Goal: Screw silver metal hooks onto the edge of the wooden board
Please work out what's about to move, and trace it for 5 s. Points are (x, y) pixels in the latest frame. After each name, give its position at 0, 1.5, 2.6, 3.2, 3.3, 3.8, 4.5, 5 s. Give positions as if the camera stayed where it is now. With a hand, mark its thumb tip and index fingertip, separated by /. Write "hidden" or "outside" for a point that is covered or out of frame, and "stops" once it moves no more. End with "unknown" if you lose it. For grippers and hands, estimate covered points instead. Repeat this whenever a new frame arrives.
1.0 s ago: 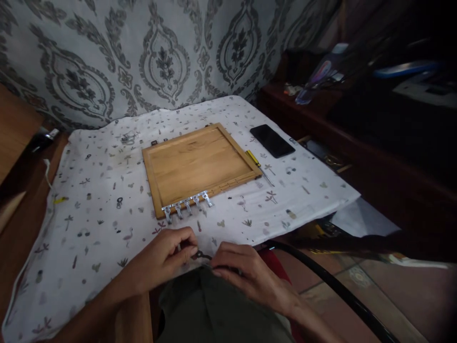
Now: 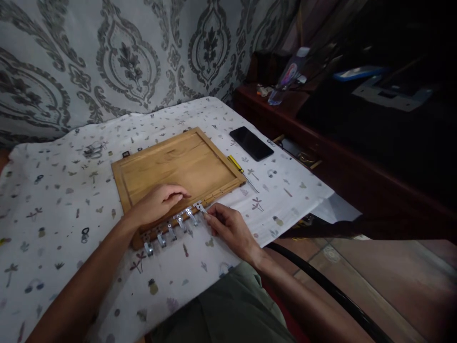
left hand: (181, 195)/(190, 198) (179, 200)/(196, 207) (179, 200)/(196, 206) (183, 201)/(194, 212) stops

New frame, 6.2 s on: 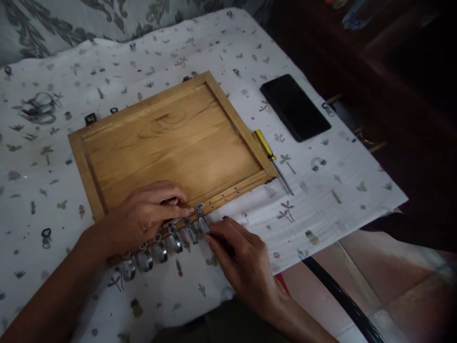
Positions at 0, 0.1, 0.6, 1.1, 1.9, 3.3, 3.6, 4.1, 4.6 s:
right hand: (208, 231)/(204, 238) (208, 232)/(204, 238) (208, 234)/(209, 236) (221, 230)/(219, 240) (214, 220)/(215, 221) (205, 231)/(208, 237) (204, 233)/(207, 238) (206, 233)/(208, 239) (204, 233)/(207, 232)

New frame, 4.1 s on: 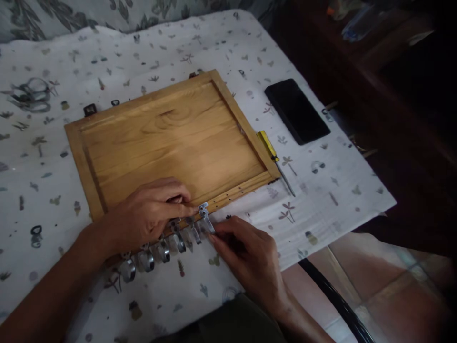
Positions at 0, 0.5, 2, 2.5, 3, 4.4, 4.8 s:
small silver screw: hidden hidden hidden hidden hidden (205, 164) (204, 201)
left hand: (182, 204)/(197, 216) (182, 205)/(197, 217) (184, 198)/(198, 204) (190, 196)/(199, 194) (182, 199)/(199, 203) (179, 203)/(199, 218) (179, 202)/(202, 218)
right hand: (210, 232)/(211, 238) (208, 233)/(211, 232) (20, 141)/(21, 125) unknown

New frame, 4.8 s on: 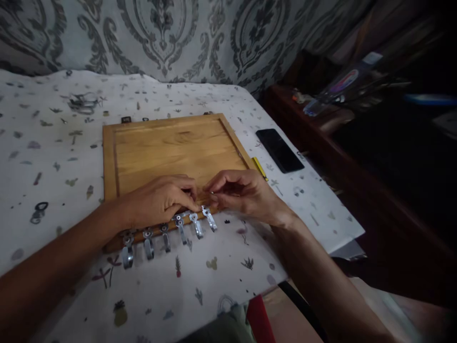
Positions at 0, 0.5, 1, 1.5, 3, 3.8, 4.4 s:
small silver screw: (212, 193) (206, 199) (202, 205) stops
right hand: (205, 201)/(212, 197) (203, 200)/(211, 198) (198, 210)/(206, 210) (205, 211)/(207, 206) (208, 210)/(207, 210) (205, 210)/(208, 210) (203, 212)/(205, 202)

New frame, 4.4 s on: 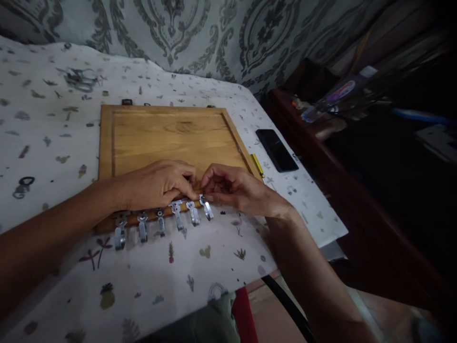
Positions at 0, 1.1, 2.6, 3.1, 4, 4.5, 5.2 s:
right hand: (202, 199)/(204, 190) (197, 200)/(202, 190) (206, 198)/(199, 197) (207, 201)/(200, 201) (204, 217)/(213, 223) (206, 218)/(212, 225) (212, 214)/(215, 228)

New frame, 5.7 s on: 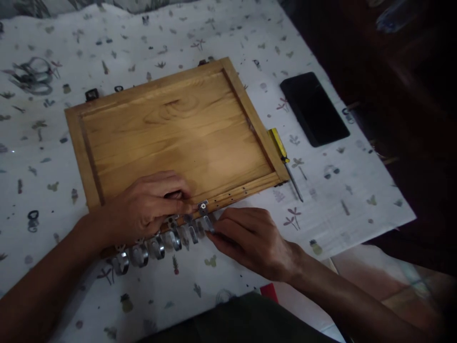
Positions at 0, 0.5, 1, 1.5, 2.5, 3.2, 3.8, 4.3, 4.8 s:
yellow-handled screwdriver: (285, 159) (285, 159) (285, 159) (285, 159) (285, 159) (285, 159) (283, 152) (303, 164) (250, 200)
right hand: (209, 231)/(218, 241) (215, 220)/(204, 206) (213, 220)/(201, 209) (213, 225)/(208, 217) (204, 235)/(217, 236) (297, 159)/(292, 154) (279, 149)/(273, 143) (323, 140)/(323, 146) (273, 183)/(262, 182)

